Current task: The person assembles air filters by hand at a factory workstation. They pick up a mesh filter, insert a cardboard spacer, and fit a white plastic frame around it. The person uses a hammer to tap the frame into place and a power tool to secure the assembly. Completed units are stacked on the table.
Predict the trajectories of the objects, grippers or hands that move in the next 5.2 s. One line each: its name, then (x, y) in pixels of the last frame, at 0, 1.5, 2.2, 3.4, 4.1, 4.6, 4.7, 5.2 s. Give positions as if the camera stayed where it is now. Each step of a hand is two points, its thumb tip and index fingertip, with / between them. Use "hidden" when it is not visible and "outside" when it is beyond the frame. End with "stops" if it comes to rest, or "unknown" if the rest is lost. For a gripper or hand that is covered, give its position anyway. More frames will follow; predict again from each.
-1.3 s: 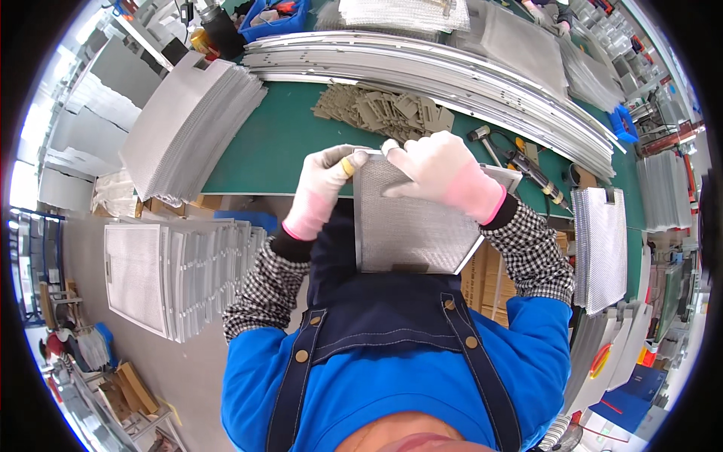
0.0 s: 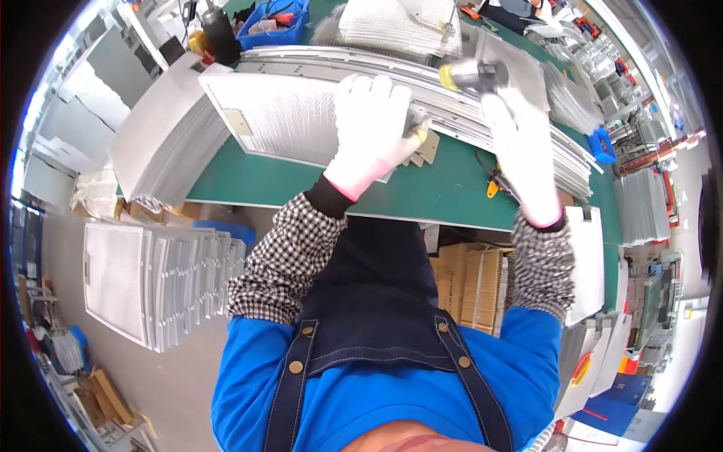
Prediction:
framed mesh filter: (296, 119) (294, 119) (297, 114) (333, 197) (383, 213) (383, 217) (398, 221) (396, 222)
power screwdriver with grey screw feeder: (480, 75) (415, 24) (403, 24) (390, 75) (379, 71) (386, 82) (423, 103) (387, 105)
left hand: (422, 121)/(405, 103) (418, 114)/(407, 91) (410, 120)/(404, 100) (229, 148)/(243, 140) (365, 180)/(366, 165) (358, 191)/(360, 176) (358, 190)/(360, 179) (353, 196)/(363, 171)

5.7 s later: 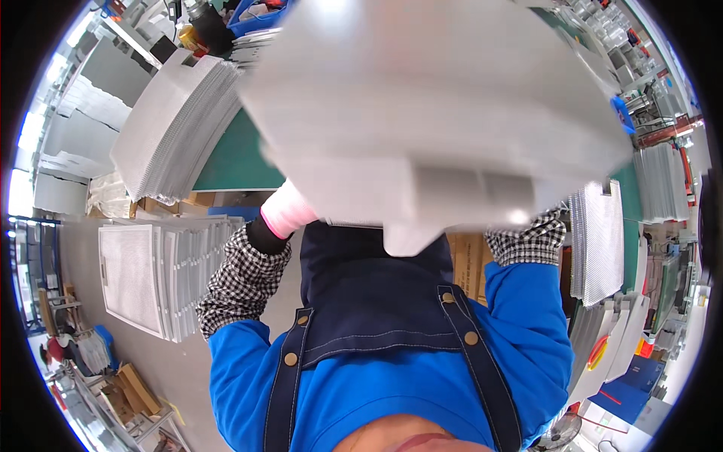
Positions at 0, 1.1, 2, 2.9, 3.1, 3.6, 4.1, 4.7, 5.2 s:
framed mesh filter: (356, 225) (385, 183) (261, 224) (108, 269) (117, 275) (124, 273) stops
power screwdriver with grey screw feeder: (429, 119) outside outside stops
fine metal mesh sheet: hidden (517, 36) (517, 36) (517, 36) (517, 36) (547, 47) (590, 76) hidden hidden
left hand: (364, 184)/(368, 169) (328, 150)/(332, 128) (177, 255)/(179, 245) (77, 319)/(80, 310) (105, 323)/(108, 328) (70, 217)/(57, 230) (116, 123)/(106, 125) (113, 313)/(126, 322) (93, 252)/(85, 260)
right hand: outside outside (545, 63)/(566, 67) (548, 69)/(563, 71) (544, 59)/(555, 59) (560, 56)/(573, 55) (591, 85)/(593, 83) (564, 87)/(571, 85) (577, 80)/(591, 76)

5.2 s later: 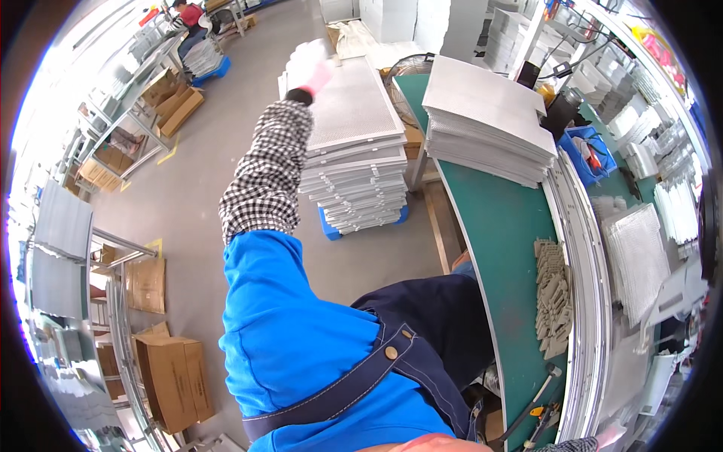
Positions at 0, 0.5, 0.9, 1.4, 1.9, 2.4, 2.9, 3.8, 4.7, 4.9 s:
notched metal mesh sheet: (488, 102) (488, 102) (483, 95) (493, 97) (588, 252) (514, 333) (511, 334) (512, 331) (505, 334) (504, 337)
fine metal mesh sheet: hidden (632, 421) (620, 422) outside (607, 430) (554, 385) (509, 347) hidden hidden hidden
corrugated metal mesh sheet: (635, 258) (635, 258) (635, 258) (635, 258) (635, 258) (635, 258) (635, 258) (635, 258) (508, 341) (508, 342)
left hand: (341, 56)/(328, 47) (562, 164)/(558, 141) (549, 159)/(557, 145) (581, 137)/(578, 118) (624, 155)/(643, 155) (553, 242)/(558, 264) (552, 236)/(561, 274) (548, 247)/(553, 272) (544, 235)/(553, 275) (546, 238)/(554, 276)

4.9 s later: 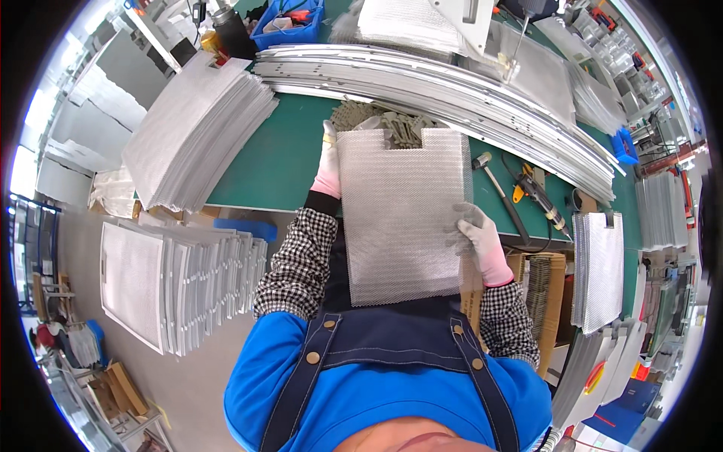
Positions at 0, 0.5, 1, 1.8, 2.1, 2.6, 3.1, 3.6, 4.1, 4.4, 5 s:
notched metal mesh sheet: (403, 217) (399, 207) (399, 207) (397, 205) (399, 206) (403, 212) (403, 218) (388, 204) (386, 203) (400, 213) (401, 212)
fine metal mesh sheet: (537, 75) (537, 75) (537, 75) (535, 74) (565, 83) (429, 209) (408, 219) hidden hidden hidden hidden
corrugated metal mesh sheet: (603, 269) (603, 269) (603, 269) (603, 269) (603, 269) (603, 269) (603, 269) (606, 265) (649, 234) (432, 207) (410, 211)
left hand: (326, 120)/(376, 121) (320, 123)/(362, 123) (325, 121)/(363, 123) (322, 123)/(362, 122) (325, 120)/(365, 119) (324, 120)/(364, 122) (323, 127)/(360, 124) (312, 119)/(325, 120) (312, 127)/(319, 121) (318, 121)/(364, 118) (309, 120)/(361, 111)
right hand: (460, 223)/(455, 205) (548, 127)/(552, 121) (573, 98)/(591, 96) (555, 109)/(573, 109) (596, 92)/(602, 89) (482, 229)/(482, 206) (461, 238)/(457, 212) (590, 260)/(602, 252) (640, 263)/(649, 257) (491, 206)/(489, 191) (463, 195)/(468, 175)

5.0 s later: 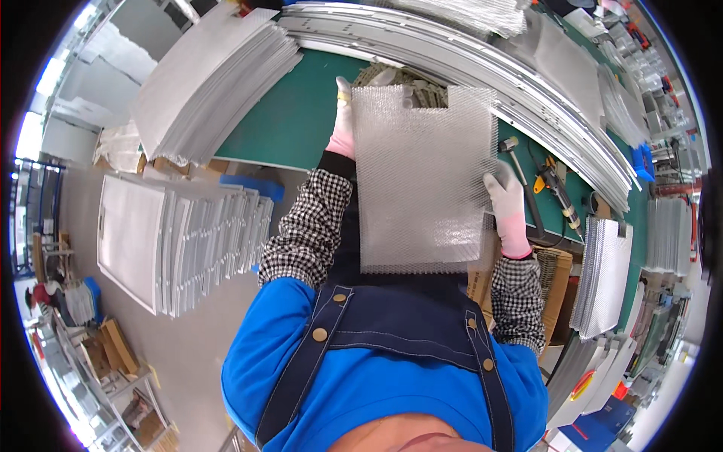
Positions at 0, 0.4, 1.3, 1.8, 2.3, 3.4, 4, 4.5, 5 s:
notched metal mesh sheet: (420, 183) (385, 136) (448, 244) (434, 209) (429, 213) (433, 206) (430, 211) (429, 208) (427, 187)
grey-brown spacer plate: hidden hidden (486, 128) (516, 110) (459, 134) (452, 138) (455, 158) (453, 156) (440, 132)
left hand: (334, 77)/(389, 74) (236, 40)/(312, 2) (353, 234)/(433, 186) (382, 140)/(420, 124) (367, 129)/(419, 125) (422, 131)/(425, 118) (431, 169)/(436, 146) (431, 176)/(440, 160) (389, 112)/(389, 101)
right hand: (485, 175)/(492, 156) (446, 197)/(449, 164) (488, 165)/(492, 143) (509, 122)/(514, 112) (481, 135)/(470, 124) (484, 152)/(475, 124) (480, 165)/(474, 151) (476, 165)/(470, 156) (506, 121)/(505, 98)

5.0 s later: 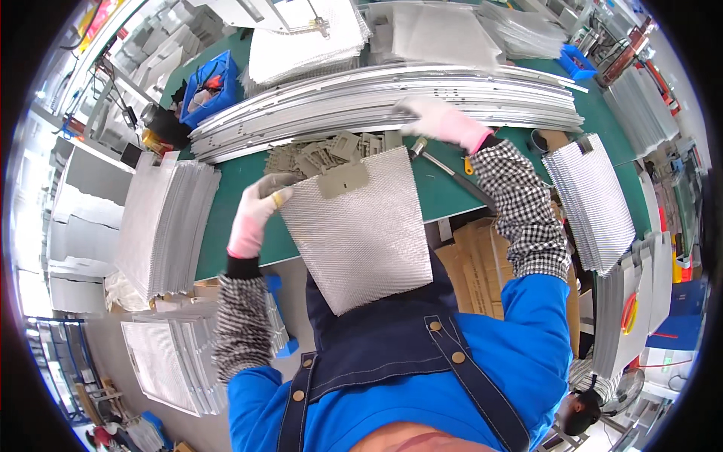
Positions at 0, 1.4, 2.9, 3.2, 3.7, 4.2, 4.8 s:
notched metal mesh sheet: (359, 232) (357, 239) (361, 249) stops
grey-brown spacer plate: (343, 180) (345, 183) (357, 207) (359, 208) (350, 223) (352, 227) (348, 219)
long white frame strip: hidden (388, 85) (315, 204) (321, 202) (331, 212) (331, 214) (327, 206)
left hand: (292, 190)/(293, 177) (285, 190)/(297, 184) (292, 225)/(279, 201) (293, 226)/(284, 202) (316, 230)/(296, 222) (314, 230)/(299, 222) (314, 221)/(297, 216)
right hand: (404, 130)/(395, 108) (482, 78)/(483, 74) (434, 176)/(431, 166) (429, 183)/(433, 170) (428, 201)/(418, 186) (430, 190)/(428, 187) (418, 196)/(416, 188)

